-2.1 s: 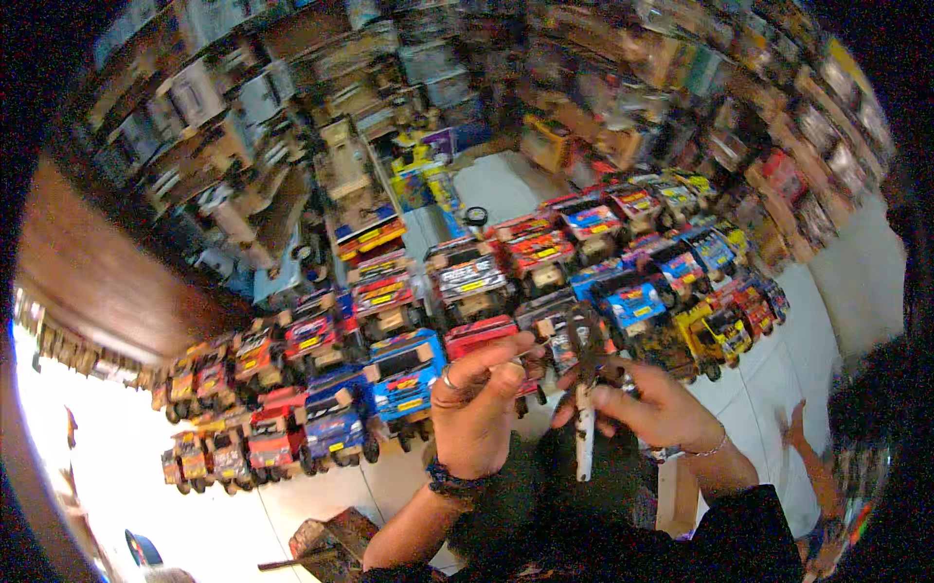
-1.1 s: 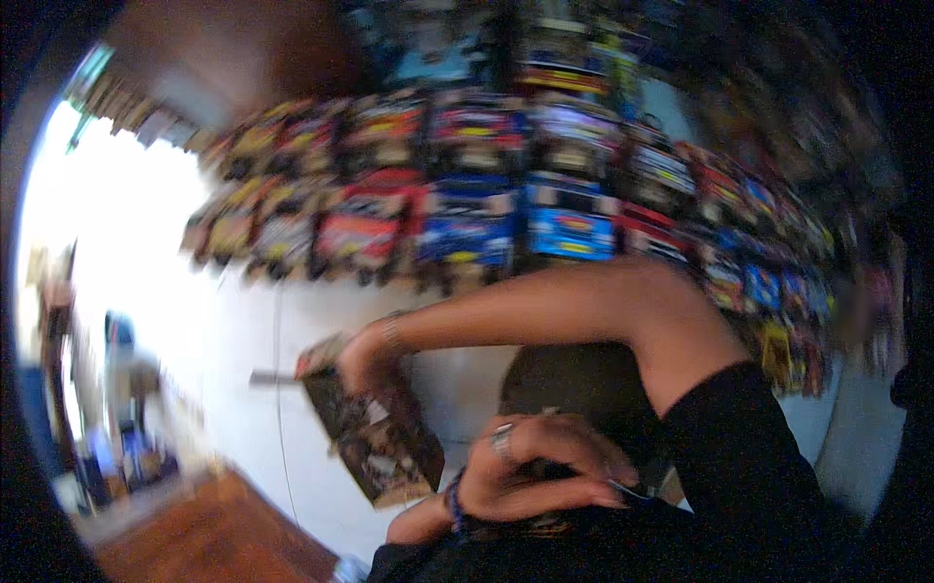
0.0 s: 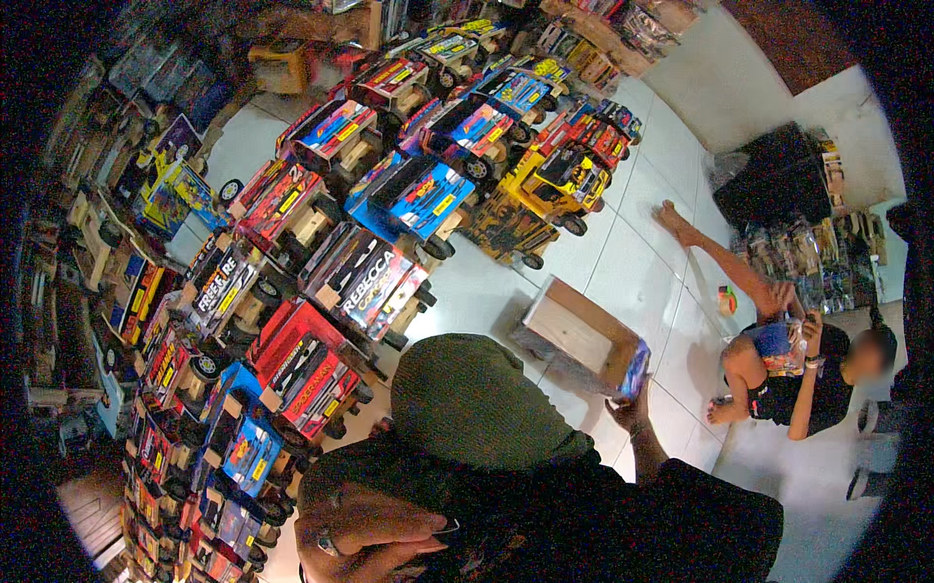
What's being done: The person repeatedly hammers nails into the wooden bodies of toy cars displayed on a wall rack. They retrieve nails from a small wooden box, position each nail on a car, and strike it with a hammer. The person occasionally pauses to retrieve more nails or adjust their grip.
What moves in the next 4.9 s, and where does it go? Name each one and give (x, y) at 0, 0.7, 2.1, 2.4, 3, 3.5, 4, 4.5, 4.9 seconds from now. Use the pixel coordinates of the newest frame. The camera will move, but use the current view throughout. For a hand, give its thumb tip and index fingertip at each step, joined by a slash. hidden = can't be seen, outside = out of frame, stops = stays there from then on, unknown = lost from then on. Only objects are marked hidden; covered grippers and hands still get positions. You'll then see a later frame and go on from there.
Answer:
wooden-handled hammer: outside outside outside outside hidden hidden hidden (544, 253) (537, 230)
dark blue wooden toy truck with pink trim: (581, 338) (536, 249) (550, 260) (524, 249) stops
small wooden tab with nail: (447, 526) (455, 547) hidden hidden hidden hidden hidden hidden (241, 398)
left hand: (422, 536)/(428, 523) (445, 567)/(438, 548) outside outside outside outside (183, 426)/(174, 397) (247, 423)/(235, 390) (232, 408)/(217, 392)
right hand: (651, 378)/(621, 377) (593, 280)/(586, 266) (601, 266)/(594, 256) (567, 245)/(561, 242) (575, 231)/(574, 230) (606, 226)/(607, 213) (242, 268)/(193, 420) (513, 240)/(491, 250) (534, 175)/(509, 165)

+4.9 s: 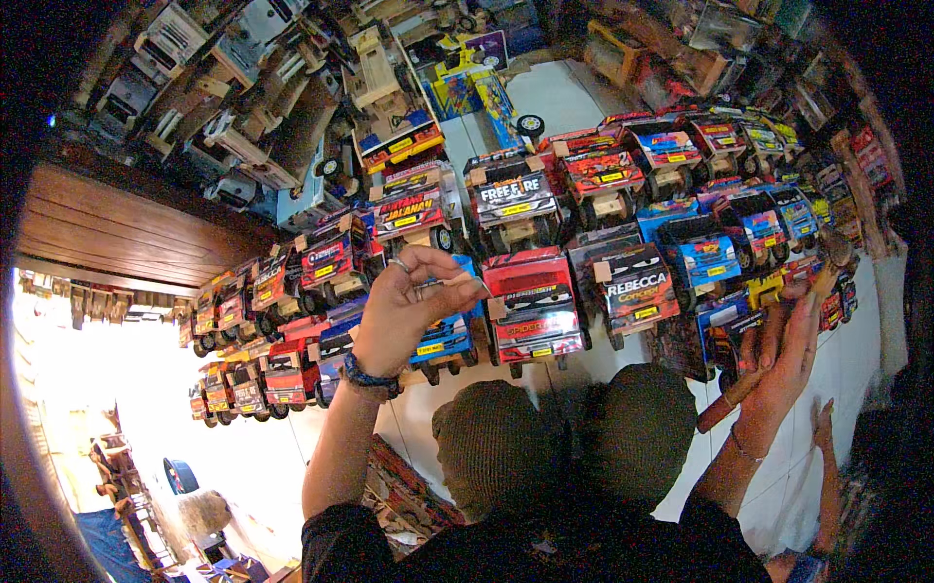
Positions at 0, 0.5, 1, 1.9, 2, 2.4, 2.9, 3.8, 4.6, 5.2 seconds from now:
wooden-handled hammer: (781, 338) (776, 384) (715, 380) (684, 369) (683, 369) (672, 353) (656, 353) (644, 336) (611, 338) (613, 336)
small wooden tab with nail: (479, 287) (556, 276) (569, 302) stops
left hand: (465, 288)/(458, 266) (567, 268)/(570, 262) (579, 300)/(581, 297) (584, 293)/(583, 291) stops
right hand: (800, 300)/(784, 279) (766, 382)/(794, 352) (699, 395)/(719, 364) (669, 390)/(688, 351) (666, 393)/(682, 356) (662, 384)/(675, 359) (652, 381)/(661, 353) (650, 371)/(653, 336) (650, 373)/(624, 337) (649, 368)/(620, 337)

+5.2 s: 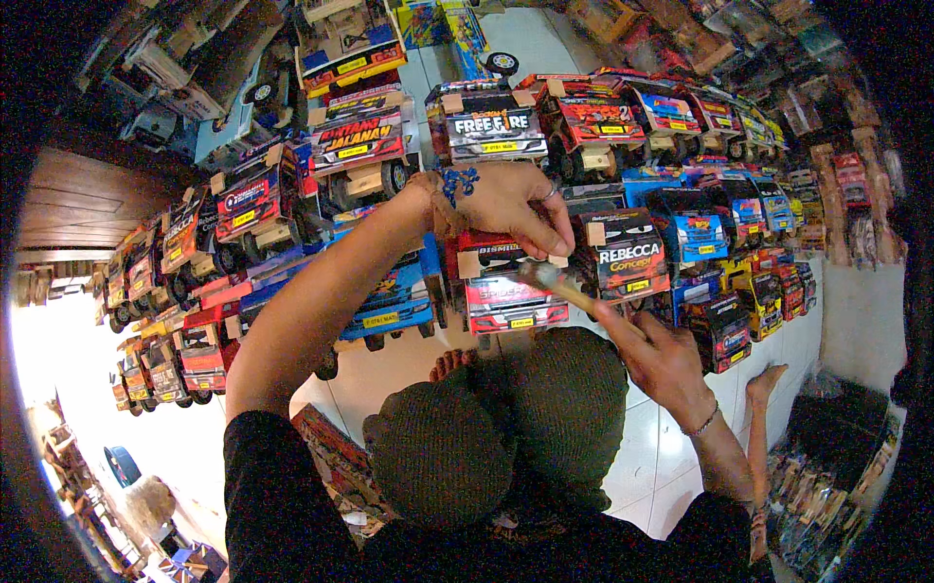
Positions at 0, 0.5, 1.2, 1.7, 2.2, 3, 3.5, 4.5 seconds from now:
wooden-handled hammer: (591, 306) (607, 298) (584, 305) (744, 254) (681, 244) (673, 258) (663, 244) (766, 286)
left hand: (568, 253)/(563, 252) (564, 255)/(566, 249) (565, 254)/(561, 248) (561, 260)/(558, 241) (283, 495)/(289, 496) (298, 467)/(296, 464) (297, 468)/(294, 460) (244, 433)/(226, 403)
right hand: (626, 343)/(603, 309) (638, 338)/(613, 304) (630, 348)/(595, 311) (738, 300)/(753, 223) (683, 274)/(669, 231) (679, 293)/(679, 238) (674, 289)/(672, 235) (769, 307)/(769, 267)

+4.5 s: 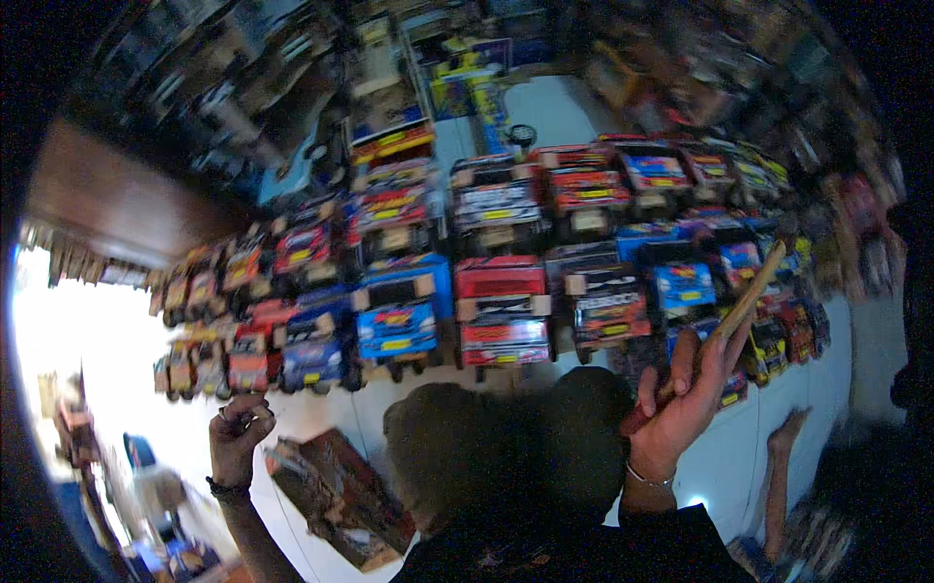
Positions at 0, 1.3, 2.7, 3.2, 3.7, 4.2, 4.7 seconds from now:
wooden-handled hammer: (730, 321) (709, 361) (709, 307) (726, 308) (720, 300) (724, 301) (701, 307)
small wooden tab with nail: (258, 414) (646, 258) stops
left hand: (272, 424)/(262, 398) (647, 247)/(643, 248) (650, 252)/(649, 254) stops
right hand: (725, 338)/(739, 304) (687, 390)/(714, 357) (708, 353)/(720, 308) (710, 352)/(733, 303) (711, 350)/(734, 299) (716, 346)/(734, 292) (702, 345)/(719, 301)

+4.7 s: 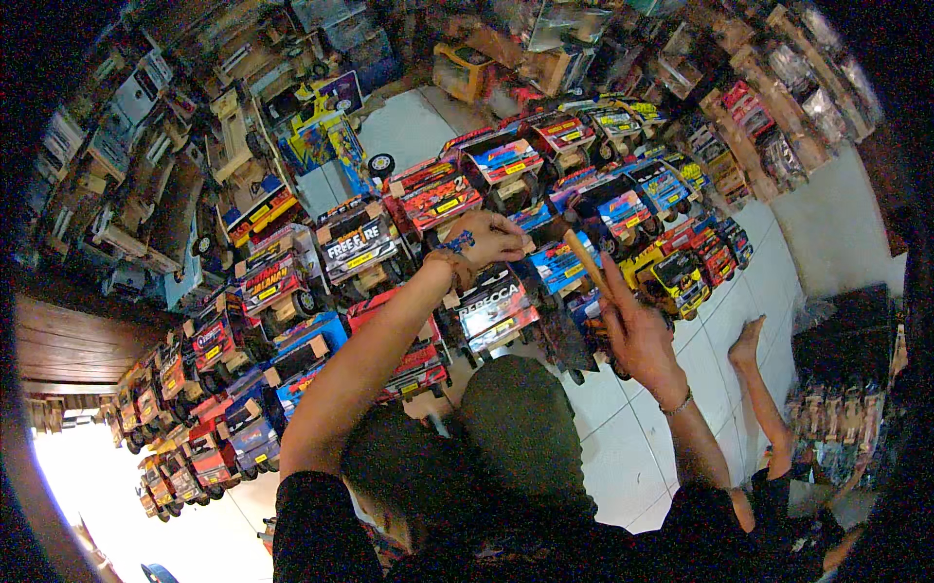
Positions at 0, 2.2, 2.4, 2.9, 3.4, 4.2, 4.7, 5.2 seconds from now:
wooden-handled hammer: (591, 273) (583, 243) (591, 254) (600, 302) (588, 276) (543, 201) (535, 194) (511, 190)
small wooden tab with nail: hidden (263, 558) (221, 490) (364, 205) (456, 158) (467, 170) stops
left hand: (525, 241)/(525, 240) (261, 565)/(260, 557) (221, 496)/(216, 481) (356, 206)/(360, 206) (456, 154)/(459, 152) (466, 163)/(470, 163) stops
right hand: (606, 308)/(609, 261) (565, 277)/(592, 243) (573, 296)/(597, 268) (576, 346)/(597, 312) (571, 325)/(587, 290) (546, 243)/(559, 201) (539, 232)/(547, 202) (527, 223)/(527, 180)

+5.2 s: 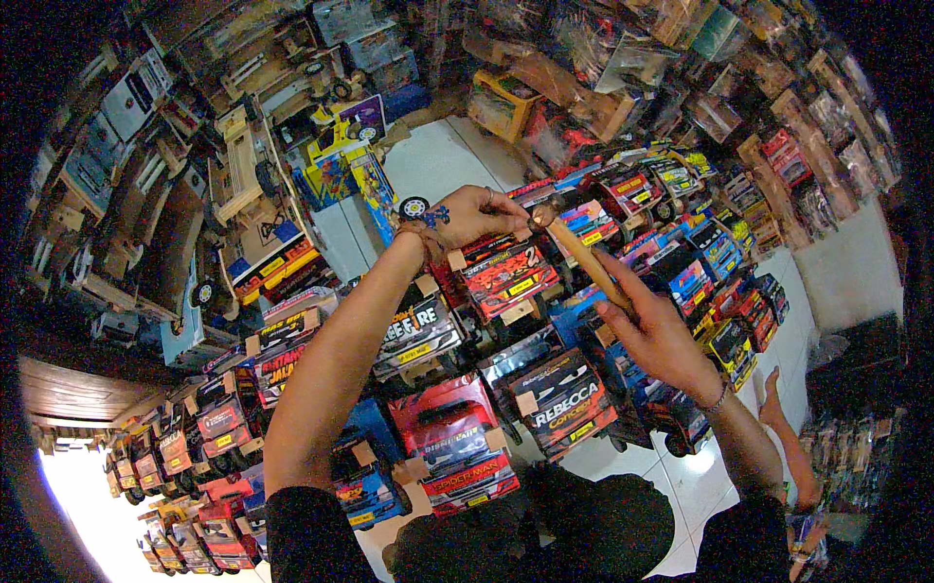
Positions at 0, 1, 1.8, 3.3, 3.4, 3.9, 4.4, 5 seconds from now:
wooden-handled hammer: (588, 265) (575, 248) (563, 278) (605, 224) (631, 231) (726, 341) (734, 364) (780, 378)
left hand: (521, 228)/(521, 223) (522, 232)/(526, 224) (521, 227)/(525, 224) (525, 232)/(525, 229) (523, 230)/(521, 227) (543, 264)/(513, 225) (531, 299)/(517, 244) (509, 309)/(496, 259)
right hand: (606, 307)/(605, 254) (599, 299)/(587, 236) (595, 300)/(582, 251) (627, 273)/(614, 220) (648, 280)/(644, 223) (723, 386)/(741, 336) (728, 405)/(749, 358) (765, 441)/(774, 370)

